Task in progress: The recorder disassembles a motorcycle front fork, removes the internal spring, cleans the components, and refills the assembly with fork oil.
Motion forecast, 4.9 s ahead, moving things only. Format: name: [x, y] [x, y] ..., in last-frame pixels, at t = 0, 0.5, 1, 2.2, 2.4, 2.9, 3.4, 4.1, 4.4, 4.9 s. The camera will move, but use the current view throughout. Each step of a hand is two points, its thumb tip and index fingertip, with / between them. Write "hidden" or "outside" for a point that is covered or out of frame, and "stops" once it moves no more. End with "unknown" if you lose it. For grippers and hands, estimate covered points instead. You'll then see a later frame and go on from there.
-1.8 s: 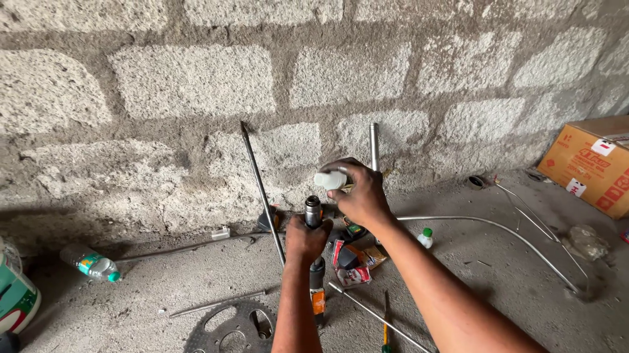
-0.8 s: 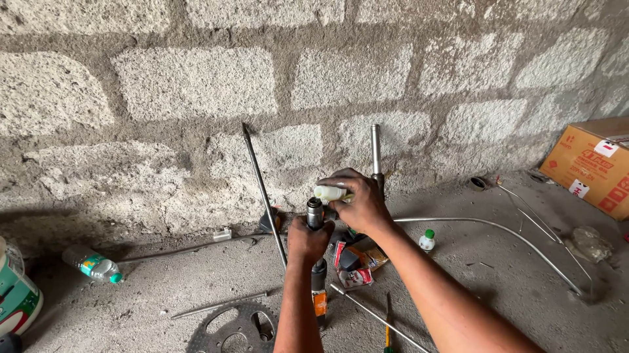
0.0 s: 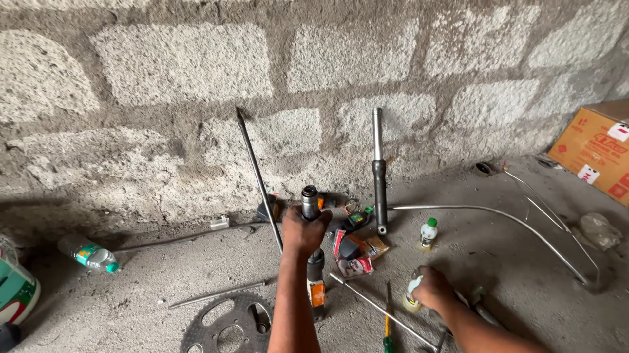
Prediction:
fork leg with orange reflector: [314, 260] [311, 264] [312, 267] [310, 256] [312, 254] [312, 256] [344, 219] [374, 238] [360, 252] [349, 252]
dirty grey rag: [462, 302] [462, 302] [462, 302] [462, 302] [462, 302] [462, 302] [462, 302] [462, 302] [451, 303] [474, 286]
left hand: [326, 217]/[319, 224] [328, 208]/[315, 211] [351, 206]/[282, 145] [323, 249]/[314, 234] [325, 239]/[316, 233] [331, 222]/[321, 234] [366, 190]/[344, 201] [399, 177]/[370, 182] [380, 204]/[365, 216] [363, 212]/[349, 222]
right hand: [411, 292]/[418, 266] [296, 265]/[303, 251] [297, 260]/[311, 249] [311, 254]/[310, 247] [339, 237]/[335, 233] [348, 224]/[348, 216] [386, 184]/[383, 171] [547, 344]/[537, 322] [467, 329]/[462, 294] [463, 264]/[472, 270]

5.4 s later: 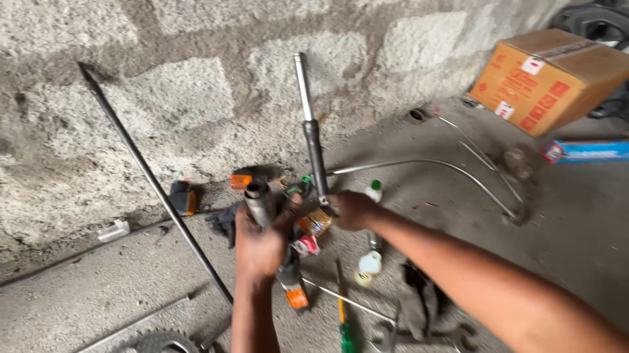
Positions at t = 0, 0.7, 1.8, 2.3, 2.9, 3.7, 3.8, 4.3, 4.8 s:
fork leg with orange reflector: [280, 250] [262, 239] [285, 259] [299, 260] [303, 263] [303, 256] stops
small plastic oil bottle: [369, 268] [369, 268] [369, 268] [369, 268] [369, 268] [361, 283] [362, 283] [364, 282] [366, 287]
green bottle cap: [306, 179] [288, 173] [366, 202] [372, 233] [381, 275] [376, 276] [375, 276] [372, 276] hidden
left hand: [297, 199]/[282, 203] [293, 224]/[273, 213] [304, 208]/[297, 221] [320, 212]/[314, 221] [325, 213]/[317, 220] stops
right hand: [332, 222]/[331, 202] [300, 196]/[301, 195] [359, 208]/[365, 211] [376, 240]/[378, 239] [370, 257]/[365, 245] [352, 258]/[372, 253] [350, 254]/[374, 254] [368, 268]/[367, 245] [359, 257]/[374, 249]

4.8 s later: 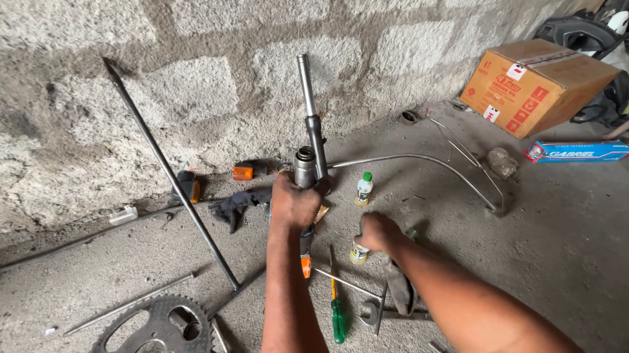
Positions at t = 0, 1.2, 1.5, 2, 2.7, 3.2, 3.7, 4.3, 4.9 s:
fork leg with orange reflector: [306, 221] [340, 216] [486, 191] outside outside outside outside outside [628, 208]
small plastic oil bottle: [360, 251] [315, 232] stops
metal fork cap bolt: hidden hidden hidden hidden outside outside outside outside [602, 114]
left hand: [327, 183]/[318, 187] [363, 177]/[341, 179] [520, 150]/[493, 153] outside outside outside outside outside outside
right hand: [355, 235]/[369, 229] [379, 195]/[383, 185] [414, 198]/[422, 201] outside outside outside outside outside outside

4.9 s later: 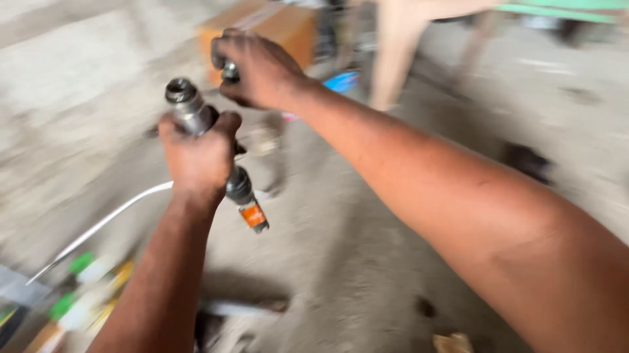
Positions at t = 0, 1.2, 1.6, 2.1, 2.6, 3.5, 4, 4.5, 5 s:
fork leg with orange reflector: [224, 162] outside outside outside outside outside outside outside outside
dirty grey rag: [206, 294] [206, 294] [206, 294] [227, 351] [31, 303] [47, 322] outside [30, 344] [9, 333]
metal fork cap bolt: [230, 71] outside outside outside hidden hidden hidden hidden hidden
left hand: [234, 116]/[211, 117] outside outside outside outside outside outside outside outside
right hand: [230, 88]/[225, 66] outside outside outside [25, 292]/[49, 288] [48, 301]/[37, 313] outside outside outside

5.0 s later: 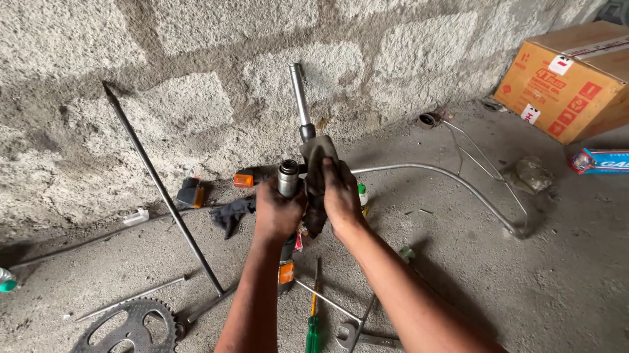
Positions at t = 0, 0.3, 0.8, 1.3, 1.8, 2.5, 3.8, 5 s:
dirty grey rag: [318, 181] [306, 178] [324, 204] [348, 290] stops
metal fork cap bolt: hidden hidden hidden [303, 182] [295, 136] [269, 155] [277, 193] [277, 211]
left hand: [306, 191]/[303, 189] [296, 185]/[294, 185] [310, 189]/[304, 187] [303, 184]/[300, 178] [294, 184]/[290, 184] [300, 189]/[289, 190] [305, 228]/[311, 204] [319, 243]/[326, 216]
right hand: [327, 162]/[314, 167] [316, 172]/[309, 170] [317, 176]/[315, 192] [309, 203]/[300, 161] [286, 154]/[288, 136] [287, 176]/[271, 161] [280, 218]/[271, 199] [271, 229]/[248, 196]

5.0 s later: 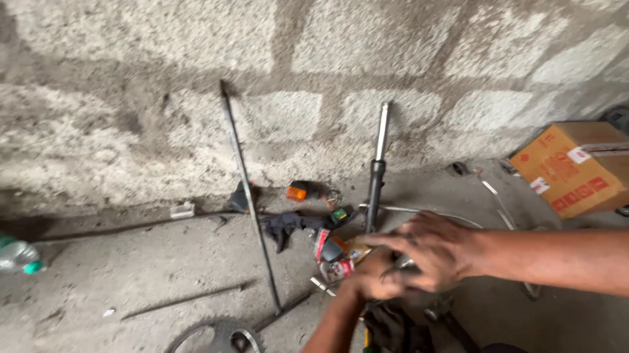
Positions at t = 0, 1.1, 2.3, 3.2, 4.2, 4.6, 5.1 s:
fork leg with orange reflector: [378, 284] [396, 282] [374, 287] [371, 286] [395, 295] [387, 292] [393, 289]
metal fork cap bolt: [406, 263] [452, 253] [404, 245] [402, 241] [421, 258] [429, 266] [427, 260]
left hand: [416, 294]/[413, 263] [456, 289]/[449, 261] [416, 245]/[404, 247] [407, 254]/[399, 246] [448, 282]/[442, 262] [443, 289]/[432, 252] [438, 283]/[416, 252]
right hand: [394, 280]/[369, 238] [438, 271]/[413, 241] [396, 241]/[380, 229] [398, 260]/[387, 237] [441, 280]/[406, 266] [430, 259]/[402, 248] [423, 247]/[417, 237]

